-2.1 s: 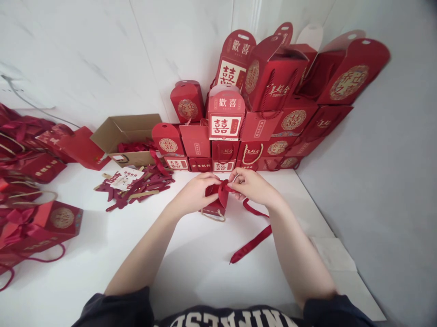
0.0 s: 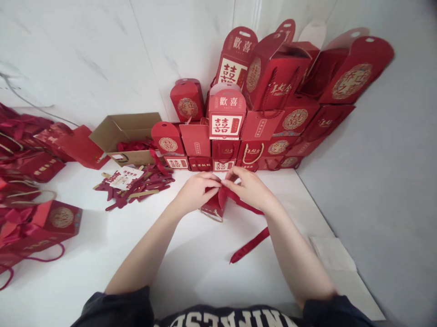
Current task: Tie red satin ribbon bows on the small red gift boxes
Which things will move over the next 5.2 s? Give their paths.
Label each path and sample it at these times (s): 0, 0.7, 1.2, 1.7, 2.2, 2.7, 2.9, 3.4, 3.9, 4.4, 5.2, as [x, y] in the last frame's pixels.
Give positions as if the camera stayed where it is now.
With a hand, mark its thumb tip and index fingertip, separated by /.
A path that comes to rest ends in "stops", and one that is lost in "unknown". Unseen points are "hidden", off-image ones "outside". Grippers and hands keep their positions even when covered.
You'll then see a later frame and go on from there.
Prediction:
small red gift box with rope handle: [214, 203] [219, 202] [219, 206] [220, 207] [220, 207] [223, 204] [222, 205] [219, 209] [217, 209] [210, 212] [210, 218]
red satin ribbon: [241, 203] [235, 217] [240, 211] [240, 211] [241, 212] [231, 203] [231, 206] [231, 202] [223, 200] [221, 200] [227, 202]
left hand: [219, 189]/[225, 191] [213, 189]/[221, 179] [209, 186]/[210, 180] [208, 189]/[214, 182] [212, 179]/[208, 185] [189, 176]/[190, 175] [214, 194]/[214, 189] [212, 207]/[204, 206] [193, 211]/[190, 211] [184, 202]/[184, 207] [170, 180]/[166, 156]
right hand: [224, 182]/[226, 183] [228, 173]/[225, 181] [216, 181]/[219, 189] [216, 184]/[220, 192] [215, 187]/[217, 195] [250, 191]/[254, 198] [242, 203]/[250, 208] [229, 199]/[228, 190] [238, 195]/[231, 189] [256, 181]/[254, 185] [276, 180]/[268, 180]

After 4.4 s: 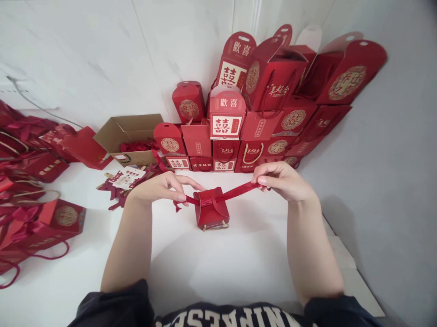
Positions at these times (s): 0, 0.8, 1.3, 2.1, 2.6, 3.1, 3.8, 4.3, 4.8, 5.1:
red satin ribbon: [222, 197] [228, 197] [226, 198] [224, 199] [259, 226] [296, 256] [265, 259] [241, 209] [240, 210] [248, 217]
left hand: [186, 199]/[186, 205] [174, 176]/[169, 153] [190, 173]/[188, 183] [161, 161]/[167, 177] [216, 212]/[213, 193] [212, 213]/[220, 192] [215, 195]/[221, 188] [213, 192]/[217, 193] [221, 196]/[222, 198] [220, 181]/[220, 181]
right hand: [256, 179]/[253, 182] [275, 176]/[267, 177] [263, 164]/[261, 174] [303, 156]/[283, 178] unknown

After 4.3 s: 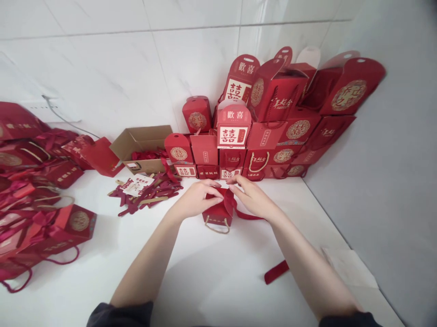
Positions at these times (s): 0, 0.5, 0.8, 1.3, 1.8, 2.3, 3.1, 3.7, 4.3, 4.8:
small red gift box with rope handle: [220, 208] [220, 214] [221, 209] [225, 205] [228, 213] stops
red satin ribbon: [249, 217] [249, 218] [257, 225] [256, 236] [246, 241] [246, 242] [248, 243] [248, 244] [242, 216] [242, 216]
left hand: [221, 199]/[225, 201] [229, 203]/[230, 205] [228, 189]/[228, 189] [222, 200]/[227, 188] [217, 194]/[221, 195] [216, 198]/[220, 198] [219, 198]/[222, 196] [216, 195]/[218, 198] [207, 191]/[209, 186] [218, 205]/[211, 208]
right hand: [232, 187]/[228, 187] [234, 205]/[226, 196] [234, 207]/[229, 201] [256, 173]/[250, 183] [225, 192]/[226, 201] [223, 191]/[224, 199] [223, 193]/[226, 202] [221, 195]/[222, 203] [251, 205]/[256, 209] [248, 212]/[245, 211]

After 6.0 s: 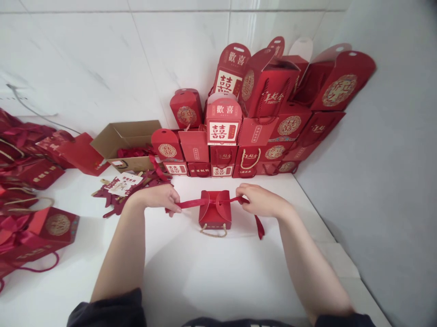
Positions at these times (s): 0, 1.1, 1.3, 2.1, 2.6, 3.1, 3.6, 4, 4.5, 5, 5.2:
small red gift box with rope handle: [215, 211] [212, 216] [212, 223] [217, 226] [218, 225] [218, 227] [218, 219] [221, 220] [226, 219] stops
red satin ribbon: [222, 201] [224, 198] [216, 203] [217, 187] [219, 187] [221, 189] [226, 181] [228, 179] [224, 191] [230, 188] [235, 182]
left hand: [181, 212]/[176, 215] [179, 204]/[186, 205] [193, 198]/[203, 182] [228, 154]/[217, 154] [228, 159]/[219, 146] [233, 155]/[224, 159] [213, 216]/[231, 192] [219, 220]/[228, 199] [226, 215]/[229, 206] stops
right hand: [246, 202]/[243, 205] [256, 170]/[259, 169] [255, 163]/[255, 166] [230, 160]/[227, 164] [229, 165]/[225, 165] [222, 169]/[223, 173] [231, 152]/[232, 166] [234, 148]/[237, 162] [225, 173]/[225, 178] [233, 171]/[233, 178] [241, 159]/[242, 169]

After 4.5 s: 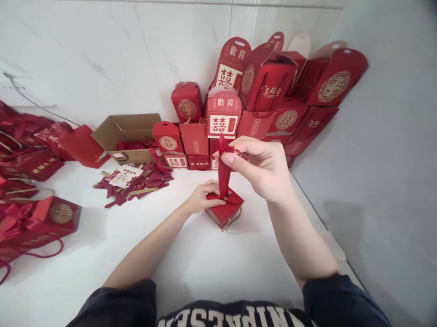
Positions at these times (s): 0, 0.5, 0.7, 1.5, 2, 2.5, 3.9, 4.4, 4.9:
red satin ribbon: [224, 173] [230, 171] [234, 168] [233, 169] [233, 179] [228, 188] [239, 182] [214, 208] [218, 210]
left hand: [224, 204]/[227, 196] [226, 203]/[229, 198] [226, 203]/[230, 196] [226, 201]/[228, 200] [227, 200]/[229, 199] [226, 199]/[229, 197] [228, 196]/[231, 197] [226, 197]/[230, 201] [227, 200]/[229, 202]
right hand: [225, 157]/[225, 162] [232, 156]/[232, 162] [240, 146]/[240, 156] [240, 149]/[241, 159] [246, 164]/[243, 164] [233, 195]/[229, 191] [254, 181]/[253, 183] [190, 243]/[187, 244] [232, 194]/[228, 198]

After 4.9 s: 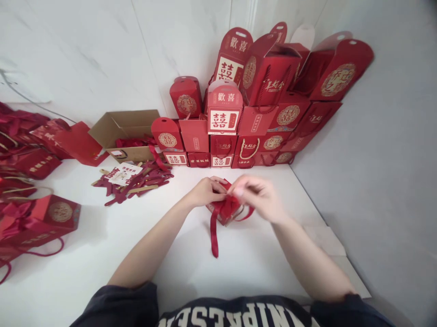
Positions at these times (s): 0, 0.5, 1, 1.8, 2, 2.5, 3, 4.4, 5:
red satin ribbon: [218, 207] [219, 204] [223, 199] [217, 206] [225, 198] stops
right hand: [233, 191]/[230, 195] [231, 197]/[230, 194] [236, 186]/[236, 185] [236, 204]/[230, 205] [233, 187]/[229, 187] [227, 194]/[224, 195] [233, 192]/[229, 193] [236, 188]/[226, 178] [233, 190]/[222, 187]

